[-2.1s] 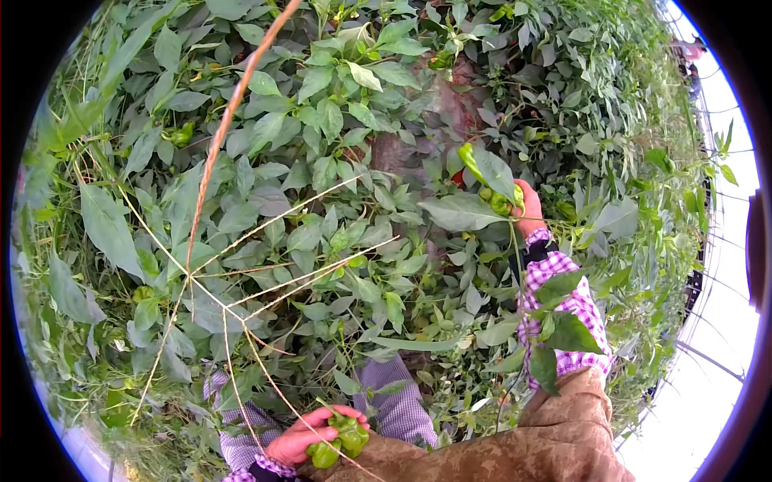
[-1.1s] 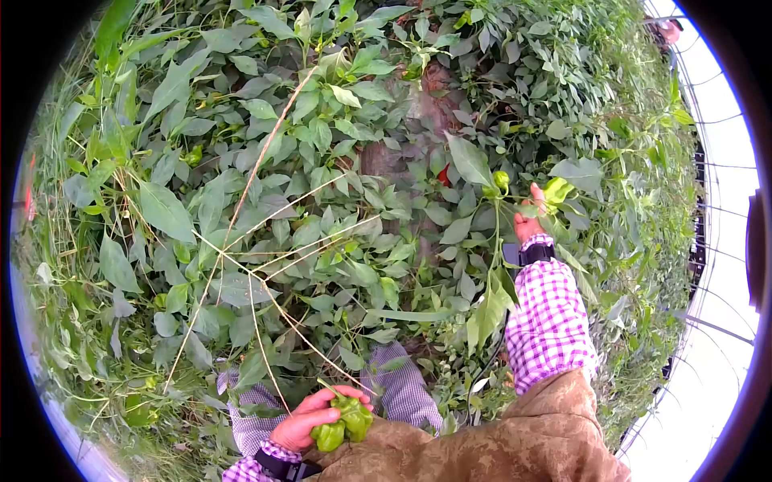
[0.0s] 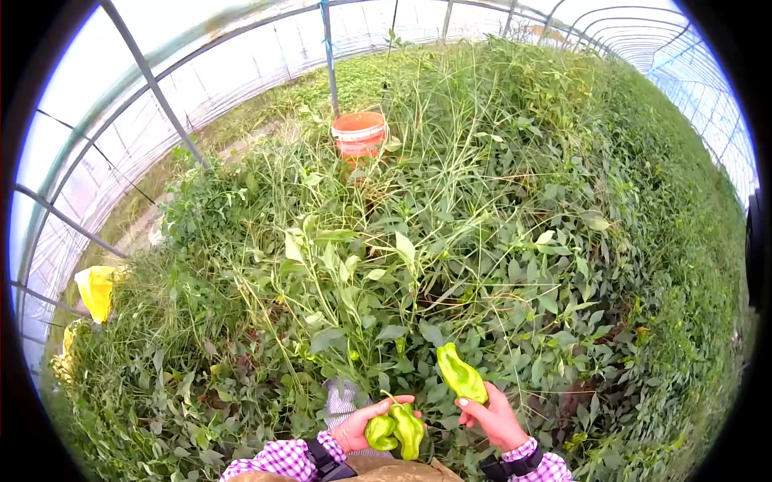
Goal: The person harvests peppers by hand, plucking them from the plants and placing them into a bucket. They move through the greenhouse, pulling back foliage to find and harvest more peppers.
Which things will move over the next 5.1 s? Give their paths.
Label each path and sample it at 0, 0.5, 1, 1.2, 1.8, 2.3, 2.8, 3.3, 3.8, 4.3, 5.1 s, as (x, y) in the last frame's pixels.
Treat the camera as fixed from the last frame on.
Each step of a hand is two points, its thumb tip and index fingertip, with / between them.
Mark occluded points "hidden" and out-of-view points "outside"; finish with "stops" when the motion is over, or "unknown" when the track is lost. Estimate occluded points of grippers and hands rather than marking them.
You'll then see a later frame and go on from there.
long light-green pepper: (461, 374) (336, 75) hidden hidden hidden hidden hidden hidden hidden hidden hidden
bunch of stubby green peppers: (396, 430) (274, 353) (309, 333) (342, 352) (350, 99) hidden hidden hidden hidden hidden hidden
left hand: (390, 397)/(414, 398) (253, 335)/(276, 333) (280, 306)/(304, 300) (312, 322)/(332, 314) (230, 380)/(241, 382) (260, 382)/(269, 384) (386, 417)/(390, 411) (430, 459)/(437, 450) (380, 391)/(393, 376) (333, 378)/(348, 371) (334, 390)/(349, 378)
right hand: (465, 396)/(466, 386) (354, 90)/(356, 100) (302, 360)/(304, 303) (336, 371)/(336, 319) (357, 94)/(369, 108) (359, 320)/(361, 316) (519, 445)/(520, 440) (468, 454)/(469, 450) (442, 422)/(444, 416) (454, 443)/(459, 438) (396, 402)/(400, 400)

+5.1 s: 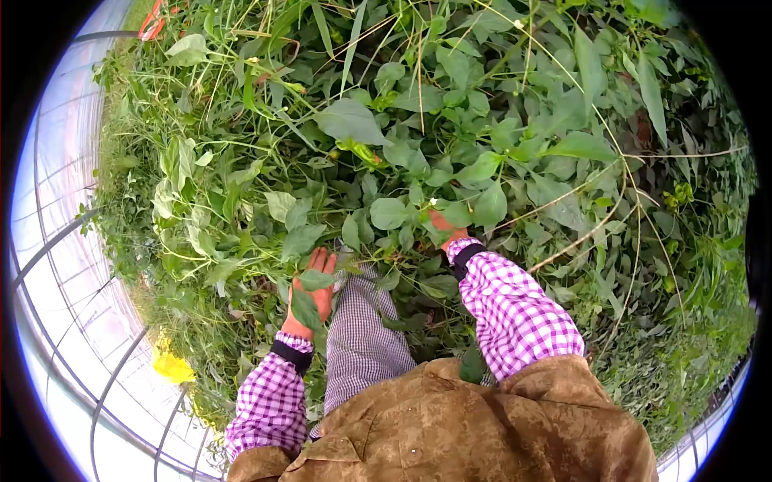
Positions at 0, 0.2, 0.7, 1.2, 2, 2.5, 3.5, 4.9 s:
bunch of slender green peppers: hidden hidden hidden (427, 283) (409, 250) (423, 408) (459, 422) (490, 294)
small yellowish pepper: hidden hidden hidden hidden hidden hidden (455, 243) (230, 286)
left hand: (328, 282)/(332, 252) (333, 283)/(333, 255) (333, 283)/(335, 258) (340, 280)/(338, 254) (413, 295)/(399, 269) (406, 392)/(401, 377) outside (218, 379)/(180, 374)
right hand: (429, 217)/(434, 208) (422, 216)/(427, 203) (445, 213)/(447, 201) (441, 276)/(453, 274) (414, 279)/(431, 273) (423, 407)/(436, 386) (447, 241)/(452, 213) (451, 254)/(432, 242)

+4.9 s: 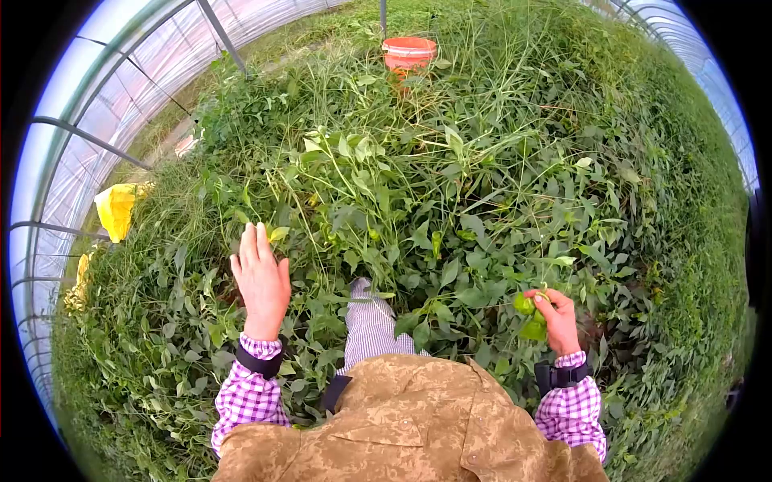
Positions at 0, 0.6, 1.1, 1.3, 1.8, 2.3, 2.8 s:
bunch of slender green peppers: (530, 317) (442, 297) (384, 268) (403, 243) (401, 43) hidden hidden
small yellowish pepper: (279, 234) (287, 210) (287, 210) (287, 210) hidden hidden hidden
left hand: (311, 265)/(292, 227) (449, 296)/(456, 282) (399, 269)/(400, 258) (417, 273)/(415, 250) (307, 205)/(312, 202) (302, 234)/(303, 234) (471, 266)/(474, 262)
right hand: (531, 293)/(522, 290) (438, 245)/(435, 251) (417, 233)/(425, 218) (391, 249)/(403, 222) (410, 29)/(392, 43) (411, 165)/(409, 169) (525, 390)/(527, 391)

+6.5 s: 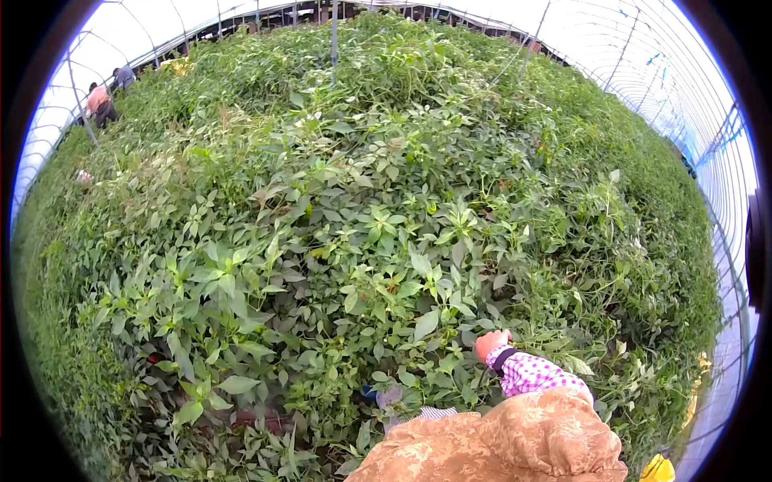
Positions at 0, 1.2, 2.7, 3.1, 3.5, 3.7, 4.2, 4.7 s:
left hand: outside outside outside outside (294, 473)/(295, 470) (295, 480)/(296, 477) (280, 477)/(281, 474) (233, 456)/(229, 452)
right hand: (477, 346)/(479, 340) (456, 292)/(462, 290) (418, 299)/(424, 298) (298, 341)/(296, 339) (237, 339)/(237, 334) (228, 338)/(228, 334) (228, 316)/(230, 316) (227, 404)/(231, 413)

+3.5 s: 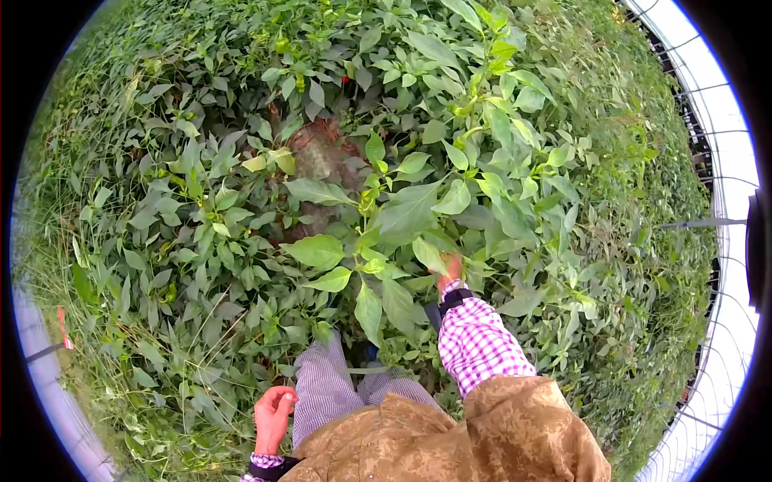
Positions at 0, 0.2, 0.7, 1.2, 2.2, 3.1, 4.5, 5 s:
small wrinkled green pepper with curved stem: hidden hidden hidden hidden (238, 324) (174, 349) hidden hidden
left hand: (288, 392)/(293, 389) (276, 390)/(279, 386) (271, 374)/(275, 370) (277, 331)/(276, 311) (247, 337)/(245, 307) (167, 350)/(173, 326) unknown
right hand: (439, 244)/(441, 234) (433, 223)/(435, 216) (465, 218)/(461, 216) (356, 289)/(342, 293) (248, 315)/(255, 322) (242, 363)/(246, 329) unknown

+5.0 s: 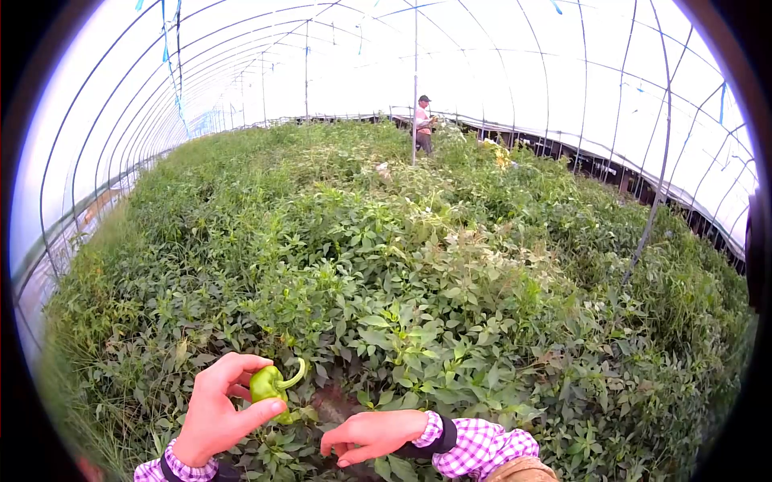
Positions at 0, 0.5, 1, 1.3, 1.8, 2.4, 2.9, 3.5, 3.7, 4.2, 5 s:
small wrinkled green pepper with curved stem: (269, 387) (286, 442) (241, 467) (242, 473) (245, 478) (253, 480) (256, 481) (257, 480) (255, 481) (257, 475) outside
left hand: (284, 403)/(268, 366) (293, 448)/(282, 425) (234, 468)/(232, 452) (234, 472)/(231, 457) (236, 475)/(239, 463) (243, 477)/(246, 467) (244, 474)/(247, 466) (246, 473)/(249, 466) (245, 473)/(248, 467) (248, 469)/(249, 458) outside
right hand: (344, 462)/(330, 449) (390, 457)/(378, 450) (383, 457)/(374, 450) (373, 465)/(366, 458) (371, 470)/(365, 464) (370, 474)/(365, 467) (372, 474)/(367, 468) (370, 474)/(366, 468) (367, 474)/(363, 468) (362, 463)/(358, 464) outside

